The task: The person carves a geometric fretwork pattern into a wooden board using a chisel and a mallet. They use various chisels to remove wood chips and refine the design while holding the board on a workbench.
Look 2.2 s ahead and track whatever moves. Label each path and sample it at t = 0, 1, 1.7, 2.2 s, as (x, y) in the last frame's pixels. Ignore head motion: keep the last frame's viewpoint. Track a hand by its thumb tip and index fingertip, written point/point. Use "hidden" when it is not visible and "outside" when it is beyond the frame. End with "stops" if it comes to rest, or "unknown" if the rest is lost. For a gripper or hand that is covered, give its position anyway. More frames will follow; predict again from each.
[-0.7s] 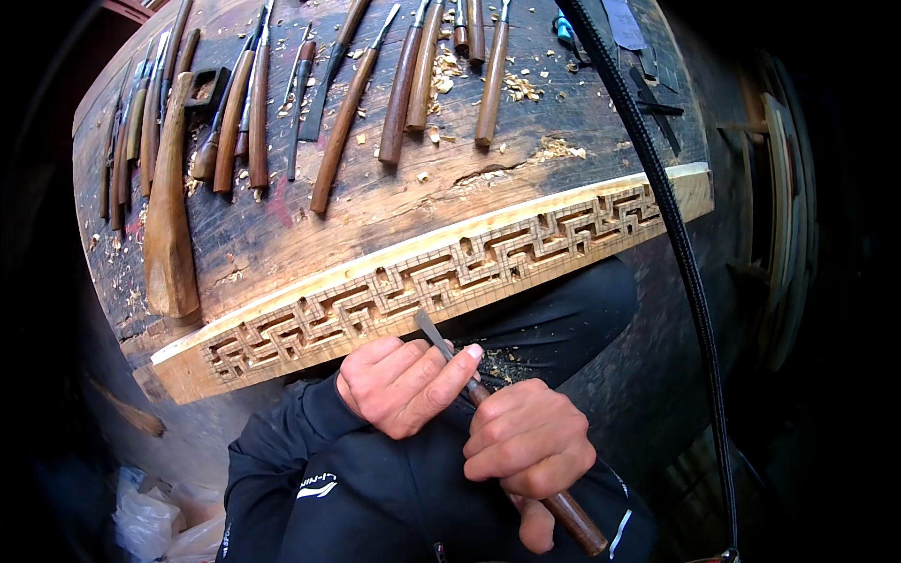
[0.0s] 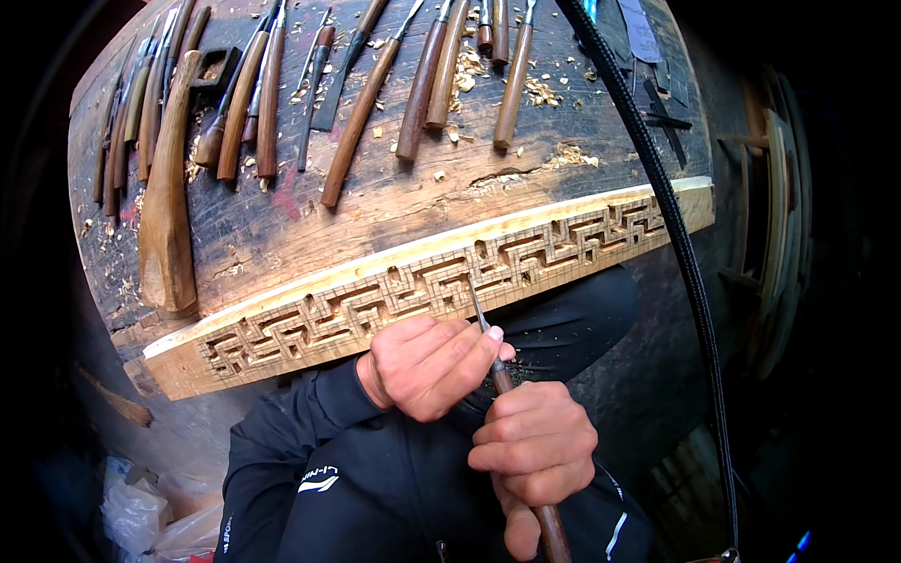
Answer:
wooden-handled flat chisel: (515, 418) (543, 405) (615, 302) (640, 322)
left hand: (502, 352)/(495, 333) (470, 356)/(507, 320) (486, 381)/(495, 365) (477, 306)/(455, 232)
right hand: outside/(500, 474) (576, 556)/(548, 466) (719, 304)/(662, 322) (718, 330)/(662, 339)

